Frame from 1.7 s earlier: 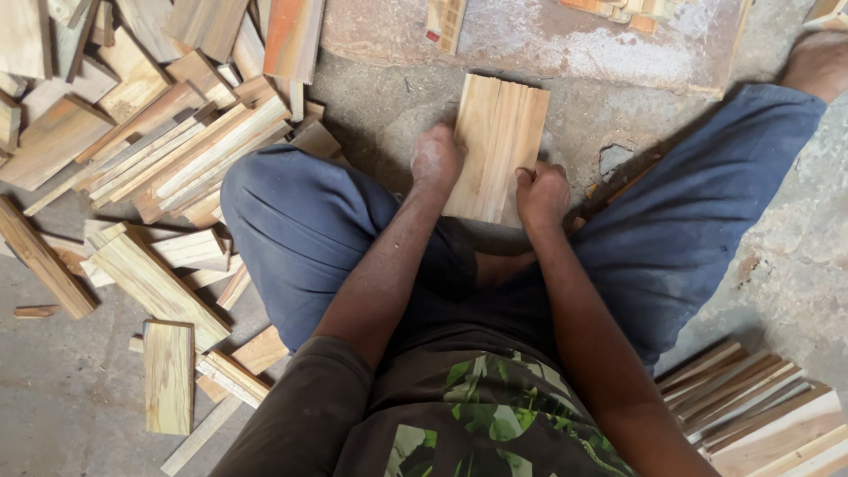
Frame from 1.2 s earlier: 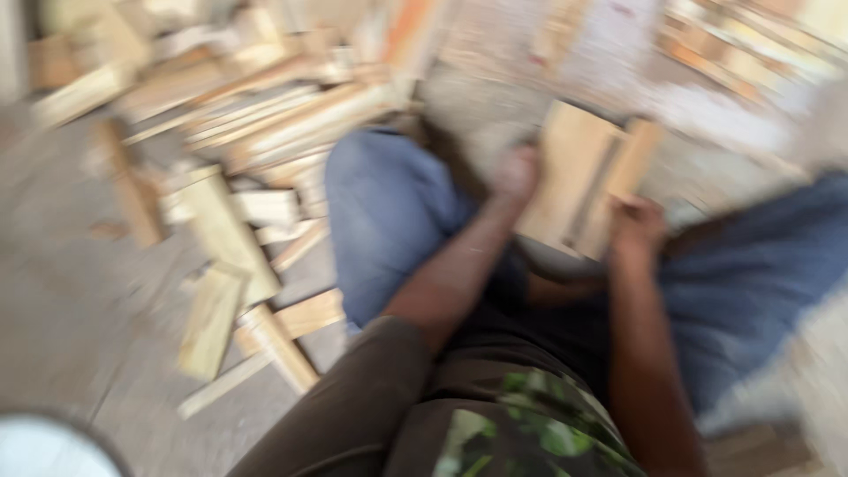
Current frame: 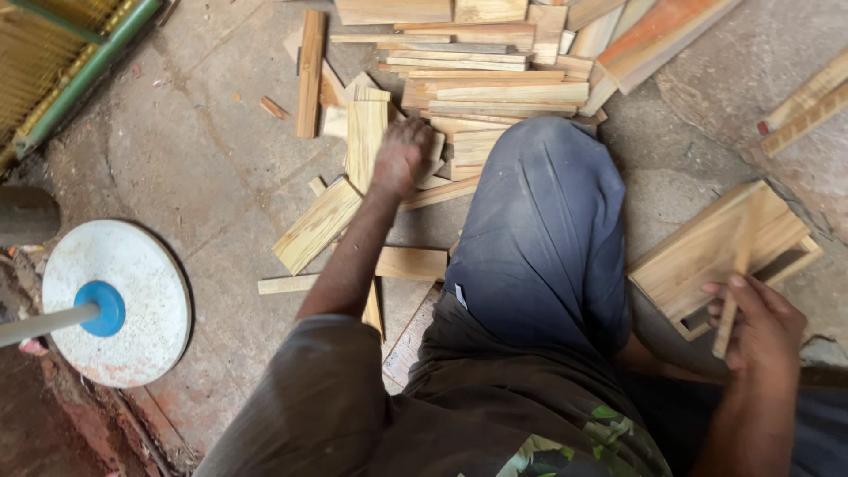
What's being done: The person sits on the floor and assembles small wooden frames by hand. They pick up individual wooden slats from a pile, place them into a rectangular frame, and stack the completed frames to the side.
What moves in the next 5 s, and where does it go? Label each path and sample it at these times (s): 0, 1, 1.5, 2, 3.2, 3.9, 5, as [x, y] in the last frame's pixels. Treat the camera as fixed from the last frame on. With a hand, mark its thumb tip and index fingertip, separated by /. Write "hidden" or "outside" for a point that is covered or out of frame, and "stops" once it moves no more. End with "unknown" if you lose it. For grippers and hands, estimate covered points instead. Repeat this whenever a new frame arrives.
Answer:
wide tan wooden slat: [692, 241] [755, 253] [724, 245] [732, 247] [727, 245] [720, 241] [711, 243]
brown and grey wooden slat: [737, 272] [636, 36] stops
pale grey-edged wooden slat: [427, 152] [806, 319] [749, 295] [781, 294] [741, 273] [739, 272] [729, 268]
left hand: [422, 155]/[427, 120] [791, 228]/[787, 211] [718, 238]/[709, 227] [721, 237]/[707, 226] [717, 235]/[708, 225] [703, 220]/[699, 221] [498, 100]/[501, 48]
right hand: [736, 278]/[733, 276] [828, 327]/[832, 318] [766, 303]/[762, 301] [786, 301]/[775, 302] [748, 281]/[742, 279] [738, 277]/[731, 281] [795, 314]/[801, 313]

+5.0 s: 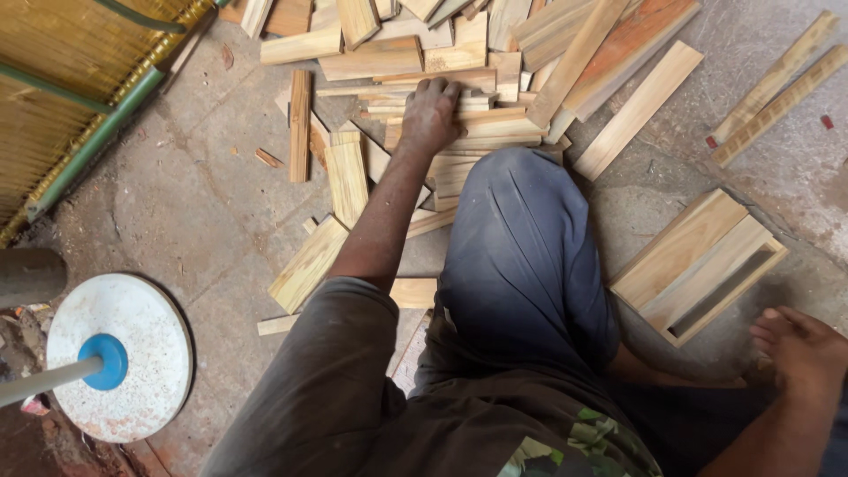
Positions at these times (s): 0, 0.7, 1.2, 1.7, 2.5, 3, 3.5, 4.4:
wide tan wooden slat: [677, 246] [677, 246] [677, 246] [677, 246] [710, 241] [724, 243] [732, 246] [727, 232]
whitish slat with orange patch: hidden hidden [312, 107] [366, 118] [842, 305] [796, 291] [793, 293] [751, 251]
wide grey-brown wooden slat: [444, 93] [382, 123] [300, 68] [372, 94] stops
left hand: [462, 125]/[460, 80] [378, 153]/[381, 123] [245, 74]/[239, 82] [255, 80]/[275, 86] [689, 235]/[677, 223] [682, 247]/[672, 232] [679, 247]/[668, 229] [684, 185]/[668, 184]
right hand: [767, 307]/[774, 307] [740, 310]/[745, 302] [734, 305]/[740, 300] [742, 297]/[746, 289] [767, 317]/[783, 307] [739, 306]/[747, 302] [735, 305]/[739, 303] [720, 268]/[719, 271]

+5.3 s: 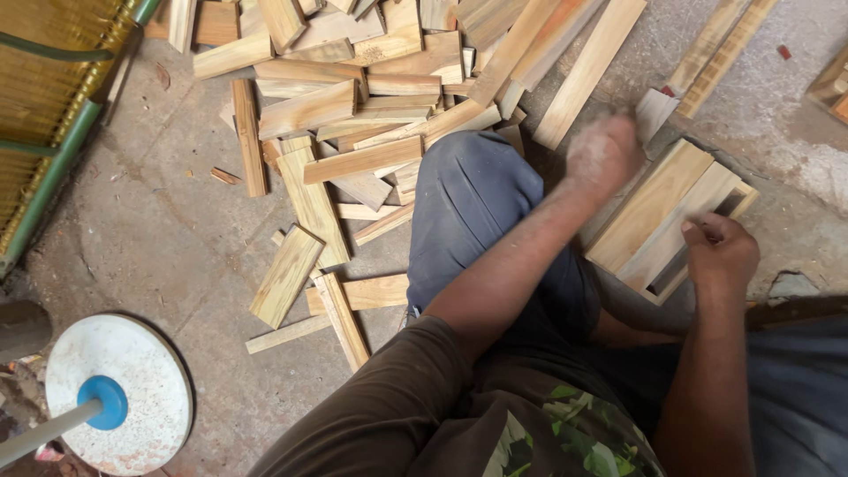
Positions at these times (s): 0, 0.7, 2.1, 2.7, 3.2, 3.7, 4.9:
brown and grey wooden slat: [511, 46] [547, 9] [502, 35] stops
pale grey-edged wooden slat: [677, 227] [673, 232] [670, 200] [704, 216] [711, 224] [713, 224] [701, 230]
whitish slat with orange patch: [639, 133] [619, 145] stops
wide orange wooden slat: [556, 40] [556, 40] [668, 87] [654, 207] stops
left hand: [628, 140]/[622, 128] [528, 53]/[520, 26] [608, 118]/[615, 119] [621, 225]/[610, 226] [630, 206]/[624, 201] stops
right hand: [686, 226]/[703, 221] [671, 236]/[680, 235] [673, 214]/[672, 208] [662, 228]/[672, 220] [705, 234]/[726, 220] [696, 239]/[699, 235] [698, 241]/[700, 243]

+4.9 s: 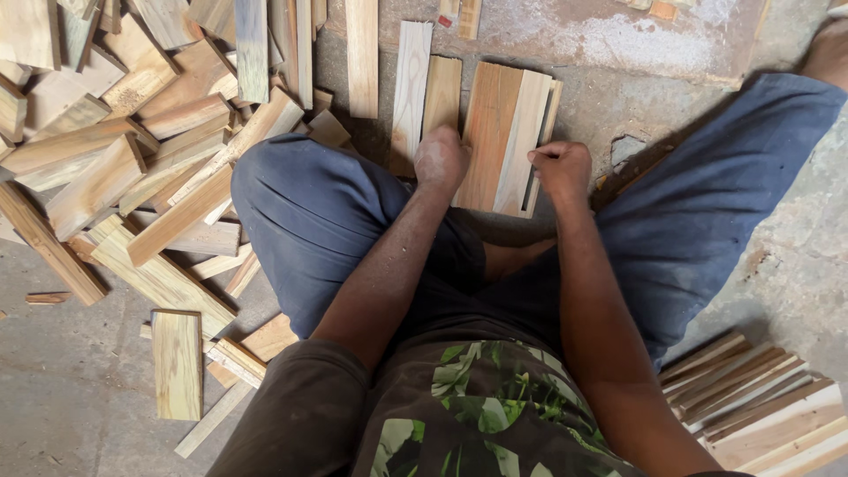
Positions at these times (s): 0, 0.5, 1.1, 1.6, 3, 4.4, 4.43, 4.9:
narrow yellowish wooden strip: [448, 12] [448, 12] outside [579, 128] [538, 153] [540, 141] stops
left hand: [466, 146]/[456, 147] [470, 143]/[458, 151] [464, 146]/[457, 154] [462, 142]/[448, 147] [471, 156]/[454, 148] [452, 144]/[456, 140] [452, 144]/[456, 140] [460, 135]/[463, 126]
right hand: [531, 153]/[534, 154] [492, 31]/[501, 34] outside [566, 157]/[563, 152] [534, 162]/[540, 170] [530, 158]/[537, 160] stops

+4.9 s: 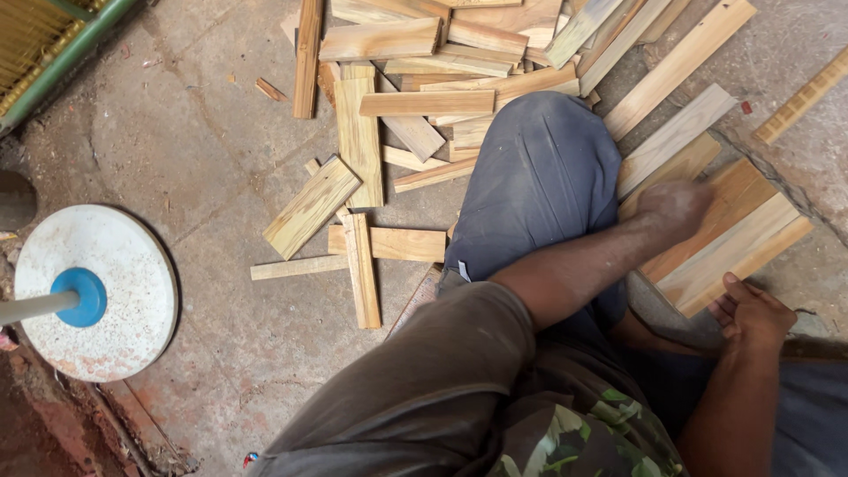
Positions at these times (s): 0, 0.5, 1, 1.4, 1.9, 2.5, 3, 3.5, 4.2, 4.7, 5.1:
wide orange wooden slat: [712, 219] [712, 219] [712, 219] [712, 219] [712, 219] [712, 219] [712, 219] [726, 229] [725, 232] [722, 220] [780, 171]
narrow yellowish wooden strip: [746, 266] [769, 282] [783, 241] [740, 187] [771, 212] outside outside stops
narrow pinkish wooden strip: [435, 174] [448, 166] [402, 151] [685, 122] [809, 183] [747, 157] [767, 279] [781, 279] [781, 280] outside outside
left hand: [700, 207]/[705, 202] [438, 182]/[438, 151] [387, 175]/[402, 169] [630, 178]/[651, 162] [745, 236]/[776, 234] [744, 123]/[756, 131] [772, 237]/[761, 236] [706, 217]/[697, 211] [709, 222]/[692, 209] [706, 200]/[697, 195] [777, 191]/[782, 218]
right hand: [728, 276]/[733, 283] [761, 280]/[752, 288] [789, 251]/[773, 247] [727, 230]/[739, 207] [754, 251]/[781, 237] outside [770, 287]/[767, 279] [775, 281]/[775, 281] [771, 280]/[770, 290] [844, 296]/[819, 281] outside

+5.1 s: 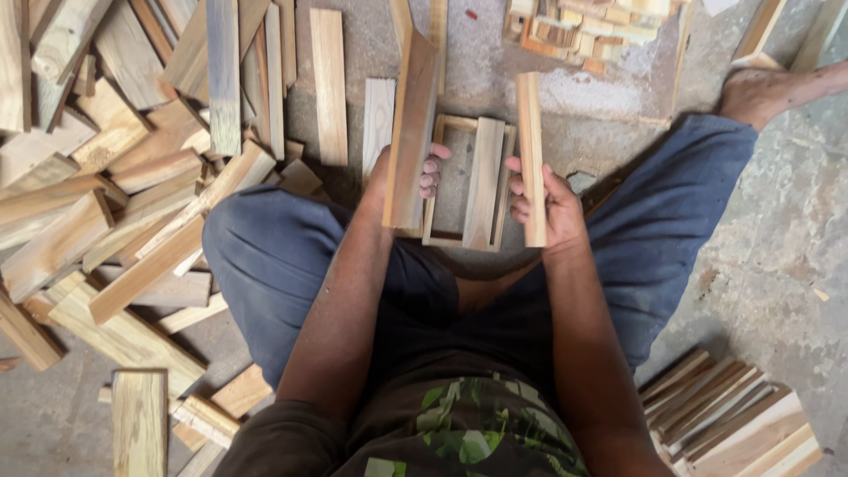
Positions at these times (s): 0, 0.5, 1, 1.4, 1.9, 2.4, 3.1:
wide orange wooden slat: [411, 130] [424, 23] outside [452, 47] [488, 81] outside outside
narrow pinkish wooden strip: [531, 159] outside hidden hidden hidden outside hidden
left hand: [422, 144]/[445, 157] [437, 99]/[472, 118] [459, 97]/[486, 111] [463, 113]/[471, 109] [483, 130]/[485, 122] [483, 144]/[479, 131] [477, 140]/[473, 132]
right hand: [546, 166]/[512, 164] outside unknown

